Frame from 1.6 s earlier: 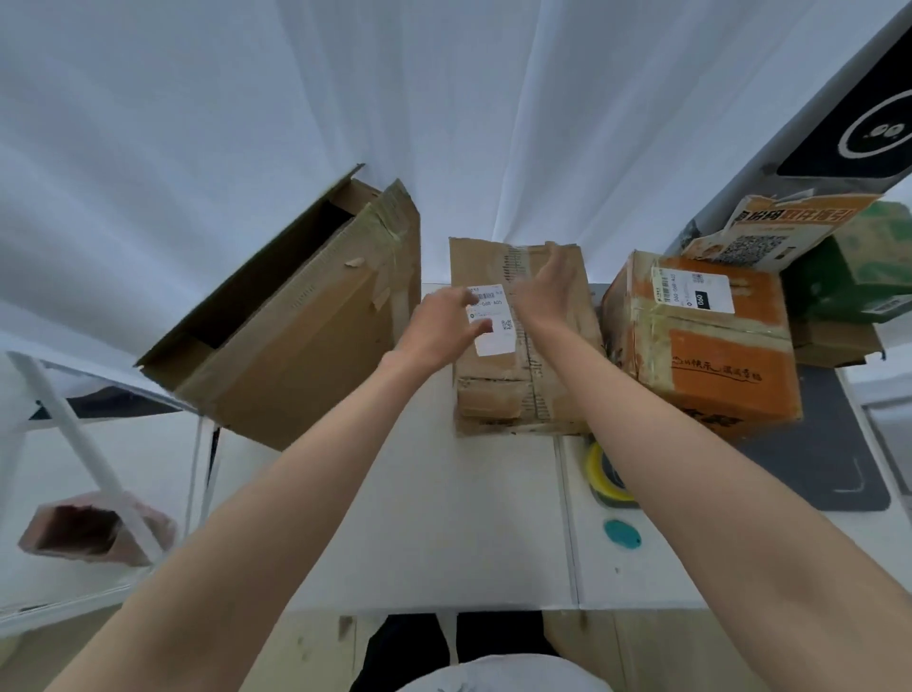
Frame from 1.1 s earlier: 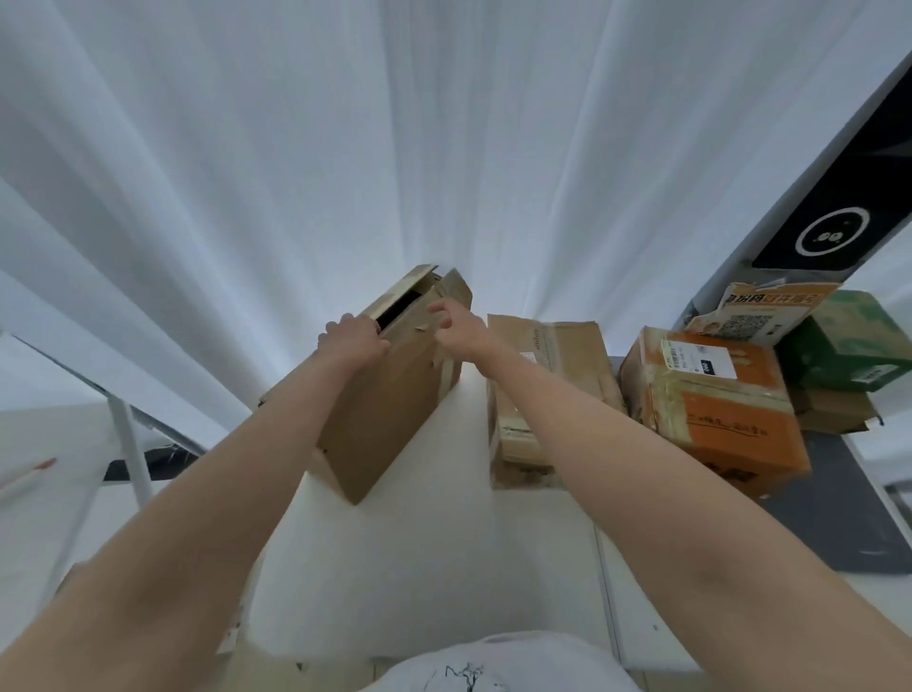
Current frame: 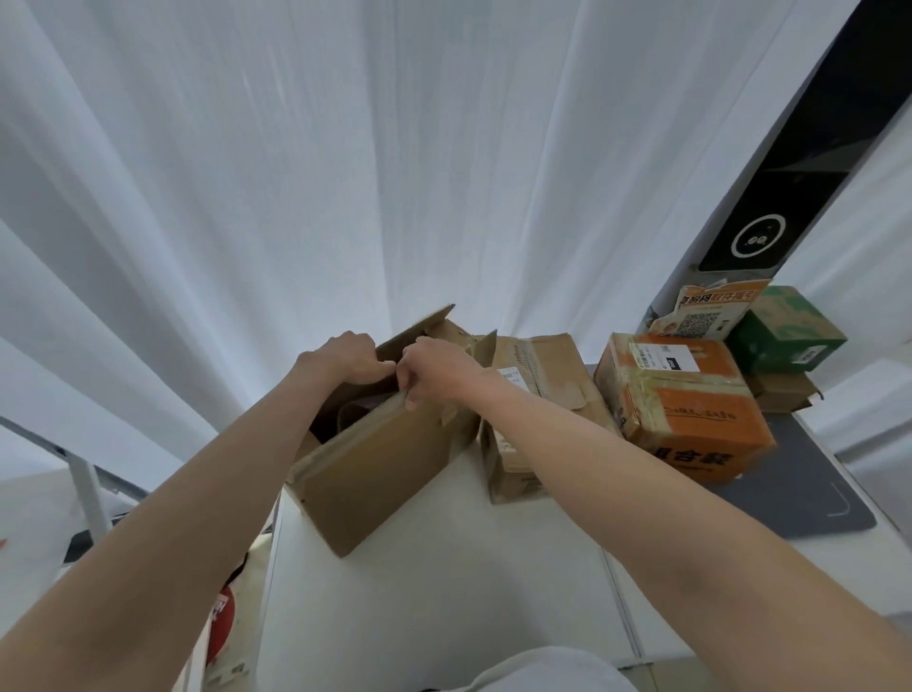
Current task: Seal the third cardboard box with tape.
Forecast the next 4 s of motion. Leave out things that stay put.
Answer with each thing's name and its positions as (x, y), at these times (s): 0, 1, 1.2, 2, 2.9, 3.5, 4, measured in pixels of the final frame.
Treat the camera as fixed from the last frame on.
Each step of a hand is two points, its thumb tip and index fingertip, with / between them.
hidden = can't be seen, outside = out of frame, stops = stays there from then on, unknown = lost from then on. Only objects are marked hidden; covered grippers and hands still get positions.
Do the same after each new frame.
large narrow brown cardboard box: (388, 435) (368, 513) (365, 547) (496, 543) (516, 525) (520, 511) (523, 511)
left hand: (392, 369)/(364, 378) (354, 530)/(341, 470) (347, 560)/(339, 494) (490, 560)/(479, 478) (607, 496)/(598, 472) (587, 458)/(593, 467) (592, 456)/(600, 465)
right hand: (406, 402)/(406, 394) (404, 488)/(413, 470) (396, 520)/(415, 498) (537, 522)/(556, 510) (616, 470)/(616, 466) (645, 537)/(652, 535) (648, 493)/(669, 505)

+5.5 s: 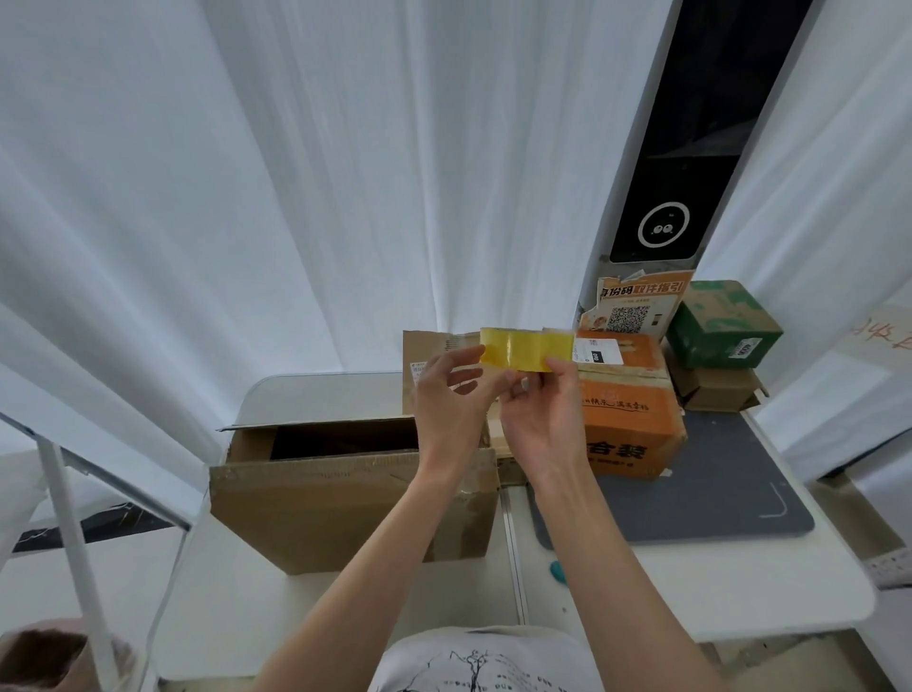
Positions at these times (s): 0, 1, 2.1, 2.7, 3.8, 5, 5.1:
yellow tape roll: (526, 350) (513, 352) (520, 351) (508, 369) (504, 397) (472, 411) (469, 415)
left hand: (515, 370)/(485, 347) (545, 374)/(540, 311) (490, 335)/(483, 327) (471, 329)/(473, 337) (497, 289)/(480, 283) (486, 389)/(473, 315) (482, 402)/(470, 325)
right hand: (530, 354)/(532, 344) (516, 404)/(503, 359) (540, 394)/(524, 372) (511, 391)/(513, 379) (497, 357)/(495, 365) (475, 386)/(462, 390) (469, 382)/(459, 393)

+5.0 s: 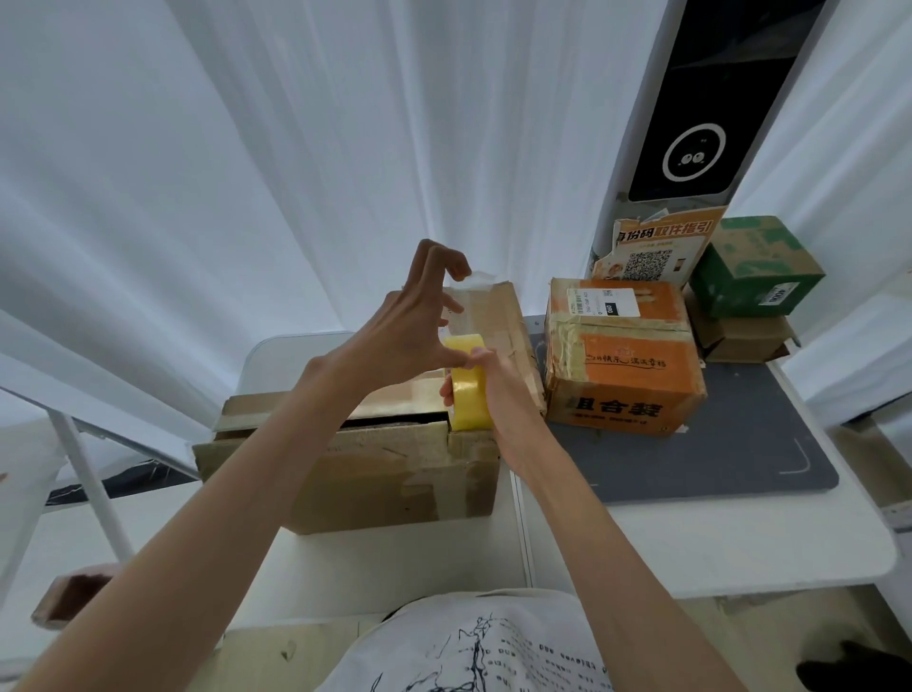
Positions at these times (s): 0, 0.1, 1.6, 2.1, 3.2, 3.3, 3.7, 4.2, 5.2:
small teal oval cutter: hidden hidden (561, 493) (512, 345) (474, 329) (470, 327) (465, 326) (471, 325) (489, 329)
left hand: (481, 360)/(464, 276) (478, 373)/(461, 287) (473, 369)/(446, 280) (473, 367)/(444, 279) (470, 364)/(442, 279) (472, 364)/(443, 279) (471, 362)/(445, 280) (478, 362)/(458, 278) (482, 367)/(467, 284)
right hand: (471, 354)/(458, 358) (464, 350)/(455, 361) (559, 496)/(564, 493) (513, 338)/(498, 322) (470, 336)/(474, 326) (468, 336)/(464, 322) (464, 334)/(458, 321) (467, 336)/(462, 322) (484, 339)/(484, 327)

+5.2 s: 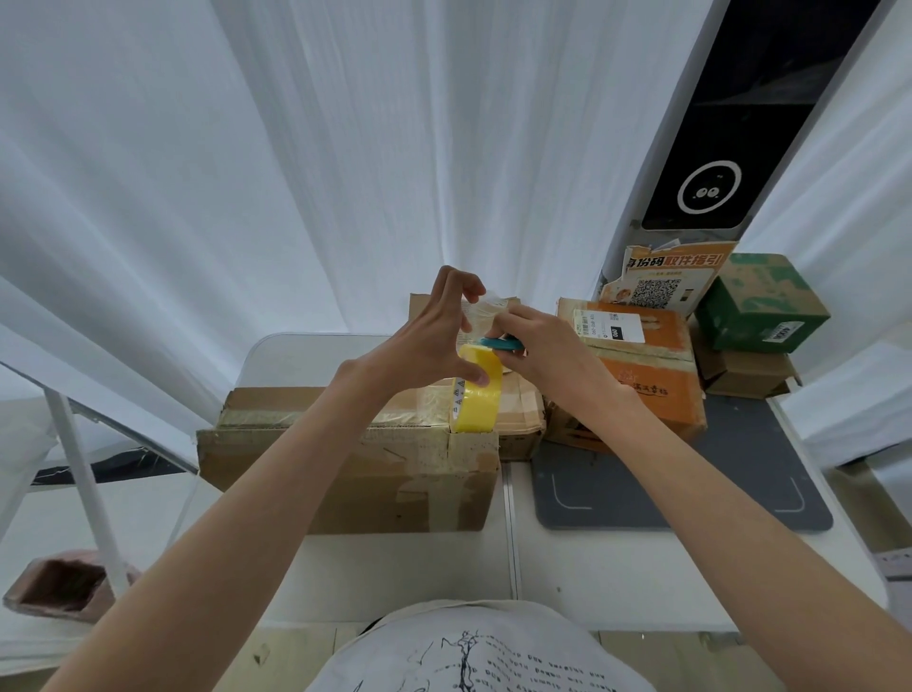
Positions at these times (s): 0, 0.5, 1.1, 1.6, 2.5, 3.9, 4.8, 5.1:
yellow tape roll: (476, 388) (471, 389) (472, 389) (472, 388) (462, 396) (470, 397) (468, 405) (467, 406)
small teal oval cutter: (500, 344) (550, 423) (542, 529) (556, 541) stops
left hand: (488, 381)/(479, 298) (478, 386)/(468, 295) (477, 388)/(462, 296) (478, 385)/(459, 290) (479, 374)/(448, 328) (471, 404)/(440, 348) (471, 429)/(448, 359) (472, 428)/(450, 361)
right hand: (492, 353)/(493, 341) (549, 426)/(548, 417) (545, 534)/(549, 527) (492, 364)/(494, 367) (464, 387)/(484, 368) (469, 382)/(466, 349) (447, 405)/(473, 357) (454, 397)/(474, 359)

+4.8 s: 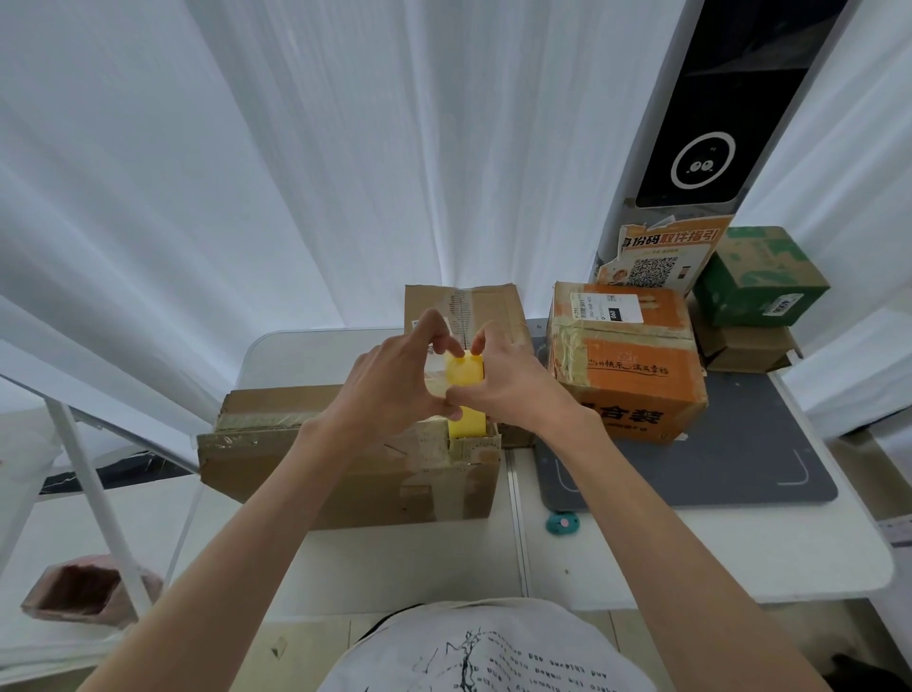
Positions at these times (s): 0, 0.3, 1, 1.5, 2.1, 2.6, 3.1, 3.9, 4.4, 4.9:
yellow tape roll: (466, 394) (466, 395) (469, 391) (472, 395) (471, 396) (472, 397) (470, 399) (476, 408) (483, 420) (478, 420)
left hand: (471, 417)/(444, 349) (471, 417)/(446, 350) (473, 412)/(448, 347) (476, 418)/(454, 351) (477, 418)/(454, 352) (477, 415)/(452, 353) (474, 421)/(451, 355) (482, 401)/(438, 356) (500, 451)/(459, 386) (494, 447)/(442, 388)
right hand: (445, 394)/(469, 345) (452, 386)/(471, 347) (456, 382)/(473, 348) (463, 388)/(474, 355) (464, 387)/(473, 352) (467, 383)/(478, 357) (461, 389)/(472, 355) (485, 365)/(454, 380) (487, 383)/(468, 391) (486, 395)/(463, 392)

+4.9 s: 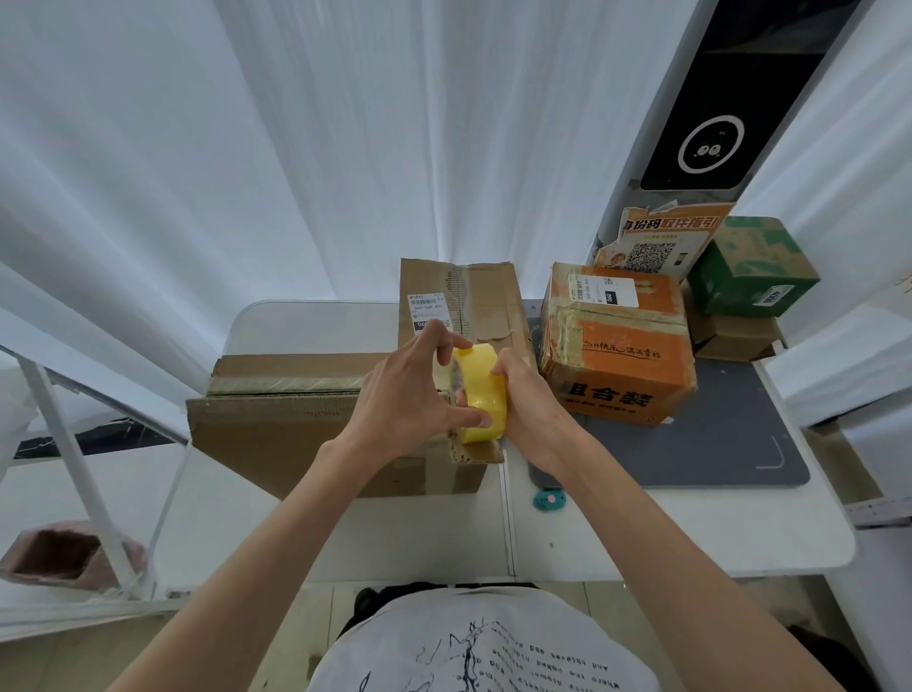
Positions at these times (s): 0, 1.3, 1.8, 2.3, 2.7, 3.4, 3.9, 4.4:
left hand: (495, 420)/(446, 359) (498, 427)/(453, 365) (500, 427)/(455, 365) (498, 423)/(451, 363) (494, 419)/(450, 361) (502, 415)/(459, 359) (506, 413)/(459, 359) (487, 403)/(441, 350)
right hand: (487, 369)/(464, 365) (494, 370)/(463, 366) (499, 374)/(466, 370) (497, 370)/(467, 362) (488, 396)/(462, 380) (503, 369)/(499, 359) (506, 360)/(500, 360) (483, 366)/(487, 367)

